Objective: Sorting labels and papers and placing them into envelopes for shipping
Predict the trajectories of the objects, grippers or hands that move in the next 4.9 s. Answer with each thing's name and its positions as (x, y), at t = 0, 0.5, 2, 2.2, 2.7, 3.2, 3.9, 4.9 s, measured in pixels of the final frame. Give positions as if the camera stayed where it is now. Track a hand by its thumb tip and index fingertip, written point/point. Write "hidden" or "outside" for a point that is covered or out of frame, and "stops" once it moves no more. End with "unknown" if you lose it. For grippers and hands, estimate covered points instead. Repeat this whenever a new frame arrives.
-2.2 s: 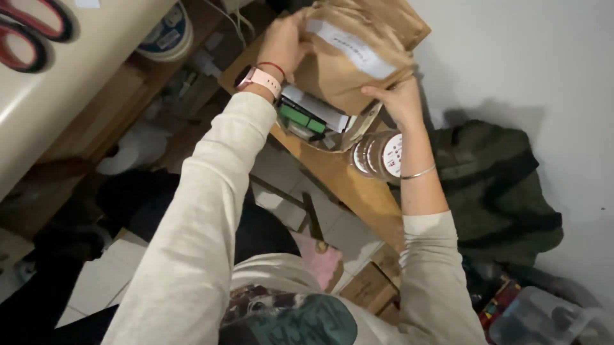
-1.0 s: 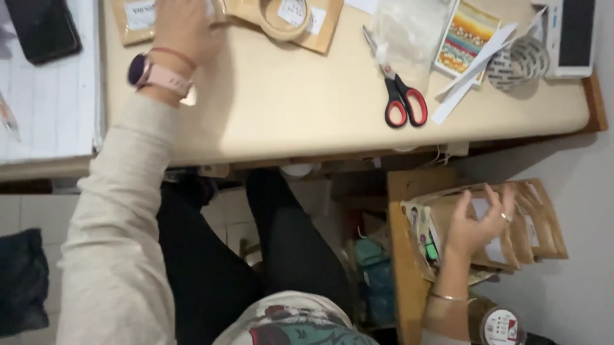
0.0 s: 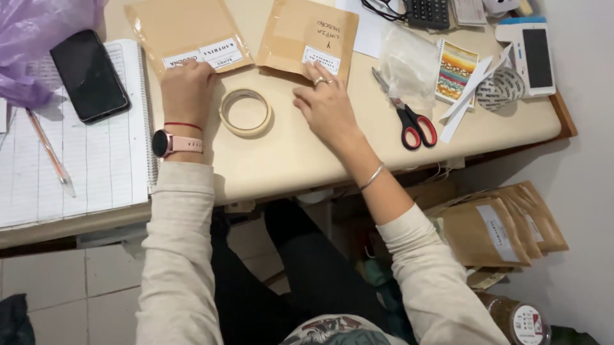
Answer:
brown labelled envelope bundle: (482, 234) (482, 234) (482, 234) (482, 234) (482, 234) (482, 234) (487, 245) (460, 257)
brown envelope with wide taped label: (187, 34) (183, 32) (279, 44) (282, 43) (305, 25) (459, 179) outside (490, 221)
brown envelope with handwriting: (309, 38) (300, 32) (330, 40) (332, 43) (361, 20) (525, 194) outside (507, 221)
left hand: (211, 74)/(207, 81) (207, 69)/(205, 73) (312, 93)/(313, 87) (307, 99)/(306, 79) (287, 43)/(305, 24) (479, 186)/(483, 148) (500, 241)/(536, 228) (467, 233)/(474, 232)
right hand: (292, 100)/(296, 99) (301, 82)/(309, 49) (345, 55)/(346, 49) (335, 51)/(343, 47) (343, 54)/(345, 30) unknown

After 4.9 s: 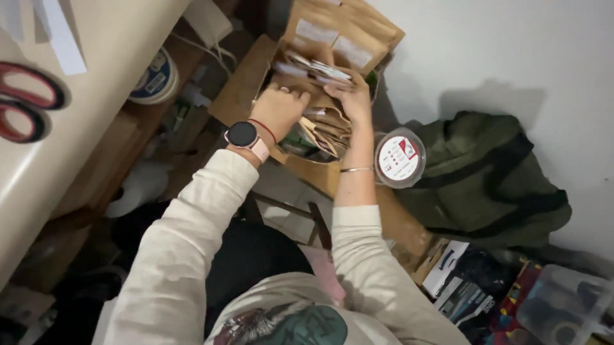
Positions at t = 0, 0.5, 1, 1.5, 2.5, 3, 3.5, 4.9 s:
brown labelled envelope bundle: (321, 125) (323, 107) (297, 103) stops
clear pouch of pens and markers: (299, 144) (299, 144) (280, 138) (291, 144) (298, 142) (297, 144) (289, 137) (270, 123)
cardboard box of envelopes: (317, 115) (317, 115) (317, 115) (308, 125) (302, 127) (305, 126) (291, 120) (292, 121)
stack of round plastic tubs: (396, 158) (396, 158) (396, 158) (396, 158) (396, 158) (396, 158) (396, 158) (378, 139)
left hand: (298, 105)/(305, 96) (305, 59)/(308, 45) (270, 165)/(267, 153) (266, 153)/(269, 150) (252, 155)/(268, 144) (262, 145)/(268, 143) (255, 131)/(259, 126) (257, 144)/(256, 141)
right hand: (324, 85)/(344, 59) (356, 76)/(366, 64) (282, 164)/(287, 124) (291, 163)/(287, 134) (323, 160)/(325, 136) (313, 165)/(313, 156) (293, 157)/(304, 143) (367, 170)/(374, 162)

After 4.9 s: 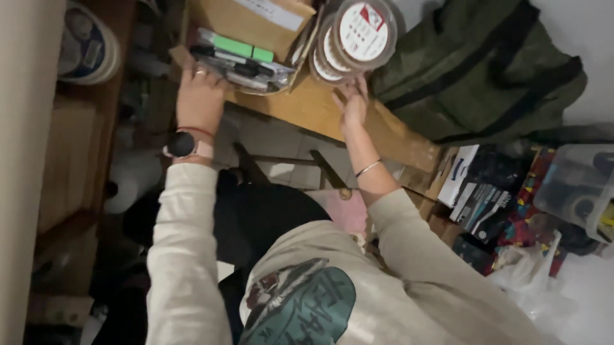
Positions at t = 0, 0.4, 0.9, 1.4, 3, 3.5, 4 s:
cardboard box of envelopes: (249, 40) (247, 45) (203, 66) stops
white paper strips: hidden hidden hidden outside outside (60, 156) hidden
translucent plastic bag: hidden hidden hidden outside outside outside (11, 215)
left hand: (225, 85)/(224, 83) (223, 86)/(221, 87) (217, 82)/(211, 71) outside outside outside (17, 263)/outside
right hand: (352, 83)/(358, 72) (330, 115)/(311, 128) (281, 85)/(292, 90) outside outside unknown

